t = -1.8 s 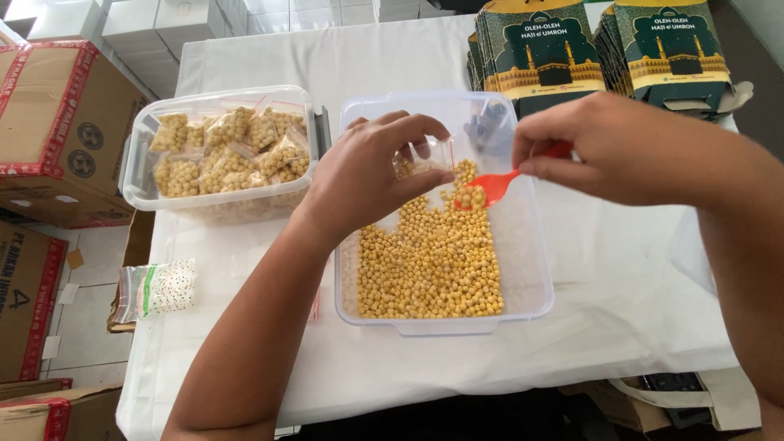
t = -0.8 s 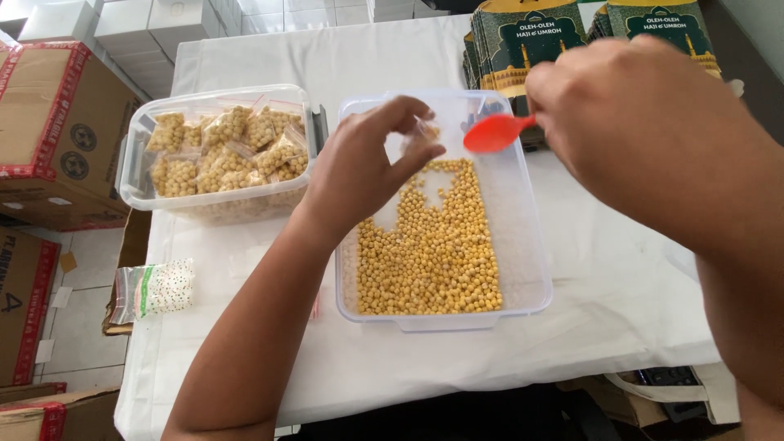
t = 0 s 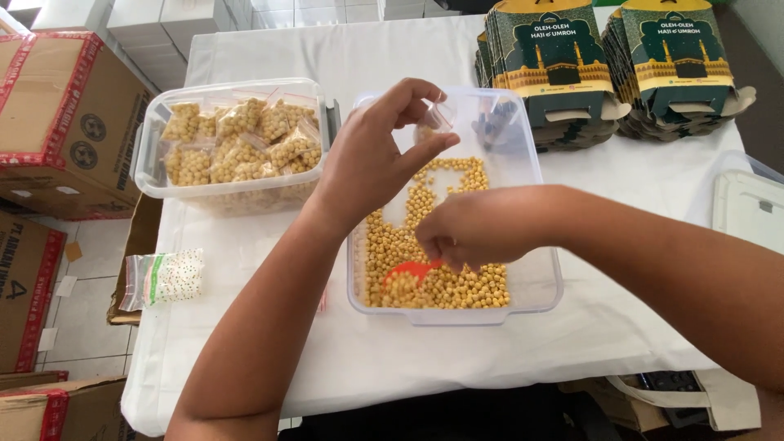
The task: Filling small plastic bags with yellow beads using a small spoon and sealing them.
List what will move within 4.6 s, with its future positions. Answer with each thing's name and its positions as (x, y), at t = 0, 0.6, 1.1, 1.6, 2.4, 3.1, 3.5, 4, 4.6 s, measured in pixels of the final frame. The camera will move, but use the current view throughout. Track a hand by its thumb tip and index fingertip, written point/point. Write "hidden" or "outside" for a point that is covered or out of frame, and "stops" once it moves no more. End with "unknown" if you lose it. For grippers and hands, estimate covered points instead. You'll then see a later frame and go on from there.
red plastic spoon: (428, 266) (515, 178) (536, 130) (529, 116) (425, 264) (466, 231) (515, 169) (535, 128) (536, 123)
small clear zip bag: (432, 124) (435, 148) (445, 159) (445, 157) (438, 124) (428, 124) (427, 137) (438, 149) (442, 146)
left hand: (457, 138)/(440, 105) (464, 167)/(456, 131) (468, 179)/(460, 142) (472, 175)/(457, 140) (458, 138)/(436, 116) (453, 132)/(439, 107) (461, 147)/(447, 115) (467, 168)/(455, 128) (465, 160)/(453, 133)
right hand: (469, 247)/(449, 265) (541, 171)/(531, 186) (555, 128)/(571, 138) (549, 104)/(581, 125) (458, 252)/(454, 261) (484, 221)/(484, 237) (528, 165)/(537, 182) (549, 136)/(551, 134) (552, 128)/(550, 126)

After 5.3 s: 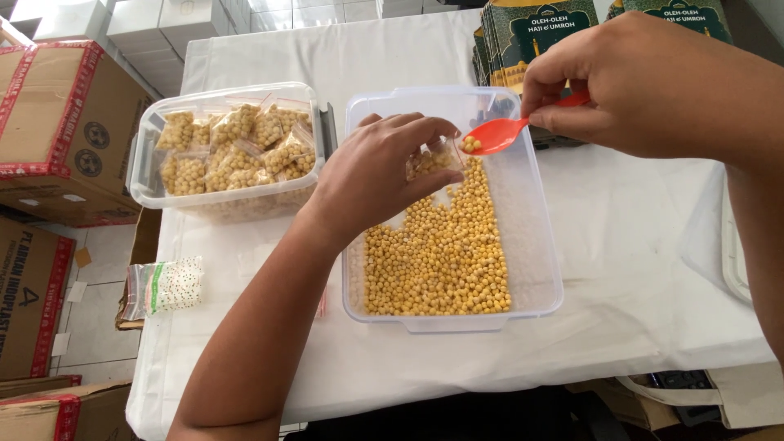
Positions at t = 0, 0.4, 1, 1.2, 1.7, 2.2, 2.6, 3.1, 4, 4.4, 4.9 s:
red plastic spoon: (521, 124) (521, 160) (449, 261) stops
small clear zip bag: (435, 159) (432, 150) (422, 149) (421, 152) (435, 152) (440, 148) (443, 151) (442, 141) (434, 102) (172, 59) hidden
left hand: (463, 177)/(453, 139) (455, 157)/(439, 135) (455, 148)/(412, 139) (456, 147)/(411, 138) (438, 128)/(425, 134) (442, 130)/(429, 131) (438, 130)/(430, 133) (427, 125)/(421, 129) (431, 115)/(423, 105) (131, 5)/(89, 37) (248, 256)/(259, 260)
right hand: (536, 118)/(548, 131) (543, 162)/(534, 163) (458, 141)/(466, 147) (432, 148)/(444, 149) (457, 136)/(462, 138) (450, 133)/(458, 135) (442, 135)/(450, 135) (460, 129)/(473, 133) (491, 47)/(479, 109) (456, 65)/(467, 128) (447, 67)/(462, 128)

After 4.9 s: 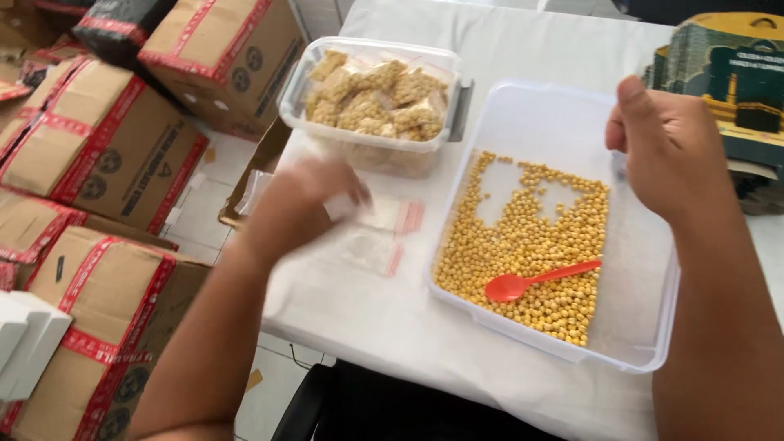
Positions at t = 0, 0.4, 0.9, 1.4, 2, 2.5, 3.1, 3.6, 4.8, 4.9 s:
small clear zip bag: (371, 252) (364, 251) (315, 204) (610, 127) (592, 153) (586, 150) (596, 136) (603, 145) (583, 148) (586, 135)
left hand: (351, 200)/(360, 207) (355, 260)/(352, 266) (353, 196)/(351, 192) (598, 112)/(586, 126) (615, 151)/(563, 156) (585, 131)/(558, 145) (599, 120)/(576, 132) (592, 143)/(576, 147) (610, 167)/(612, 138) (609, 154)/(609, 126)
right hand: (627, 78)/(609, 150) (622, 77)/(610, 151) (619, 86)/(613, 142) (602, 146)/(602, 154) (582, 151)/(595, 165) (573, 153)/(583, 162) (593, 138)/(599, 147) (586, 151)/(604, 154) (583, 143)/(605, 174) (608, 141)/(611, 155)

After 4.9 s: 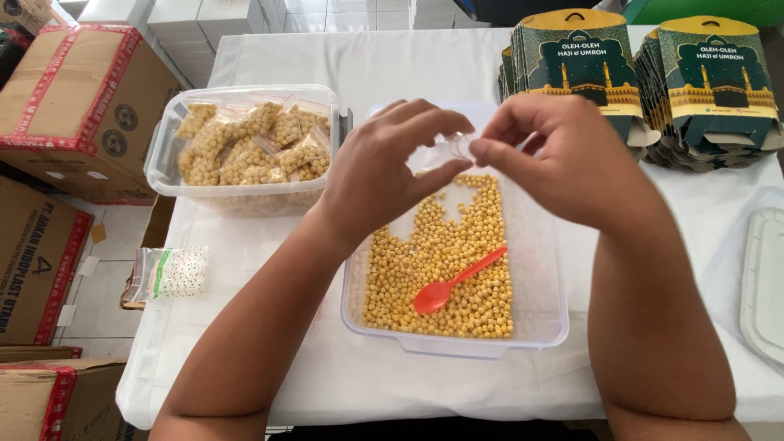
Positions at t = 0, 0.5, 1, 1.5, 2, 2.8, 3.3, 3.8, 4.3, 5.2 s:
red plastic spoon: (454, 282) (460, 300) (450, 302) (462, 251) (530, 183) (535, 152) (426, 270) (432, 286) (438, 298) (560, 164)
small clear zip bag: (447, 151) (448, 153) (447, 156) (442, 164) (444, 171) (447, 178) (437, 142) (440, 148) (440, 153) (452, 181)
left hand: (474, 160)/(467, 136) (465, 173)/(453, 139) (465, 177)/(450, 145) (461, 183)/(455, 145) (464, 192)/(464, 156) (473, 203)/(467, 162) (460, 154)/(444, 124) (463, 163)/(447, 131) (465, 169)/(449, 131) (476, 205)/(472, 169)
right hand: (472, 148)/(479, 159) (484, 274)/(488, 285) (465, 301)/(472, 303) (469, 238)/(482, 253) (553, 177)/(554, 183) (548, 151)/(582, 166) (465, 260)/(454, 271) (472, 271)/(465, 285) (459, 294)/(459, 303) (588, 163)/(583, 168)

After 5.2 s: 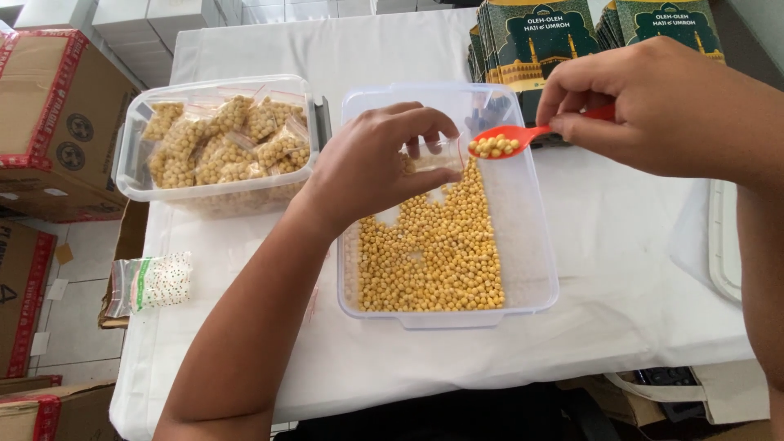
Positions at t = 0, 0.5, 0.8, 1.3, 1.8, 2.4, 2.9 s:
red plastic spoon: (535, 131) (520, 132) (557, 102) (420, 243) (426, 275) (526, 166) (515, 120)
small clear zip bag: (434, 157) (438, 159) (429, 138) (425, 112) (422, 110) (427, 138) (434, 151)
left hand: (459, 178)/(452, 143) (459, 180)/(451, 145) (451, 149)/(444, 122) (444, 127)/(431, 94) (437, 119)/(428, 94) (452, 158)/(444, 120) (460, 171)/(454, 131)
right hand: (562, 127)/(557, 134) (542, 126)/(547, 141) (577, 101)/(590, 110) (455, 230)/(449, 241) (441, 277)/(440, 279) (550, 158)/(537, 170) (535, 111)/(548, 127)

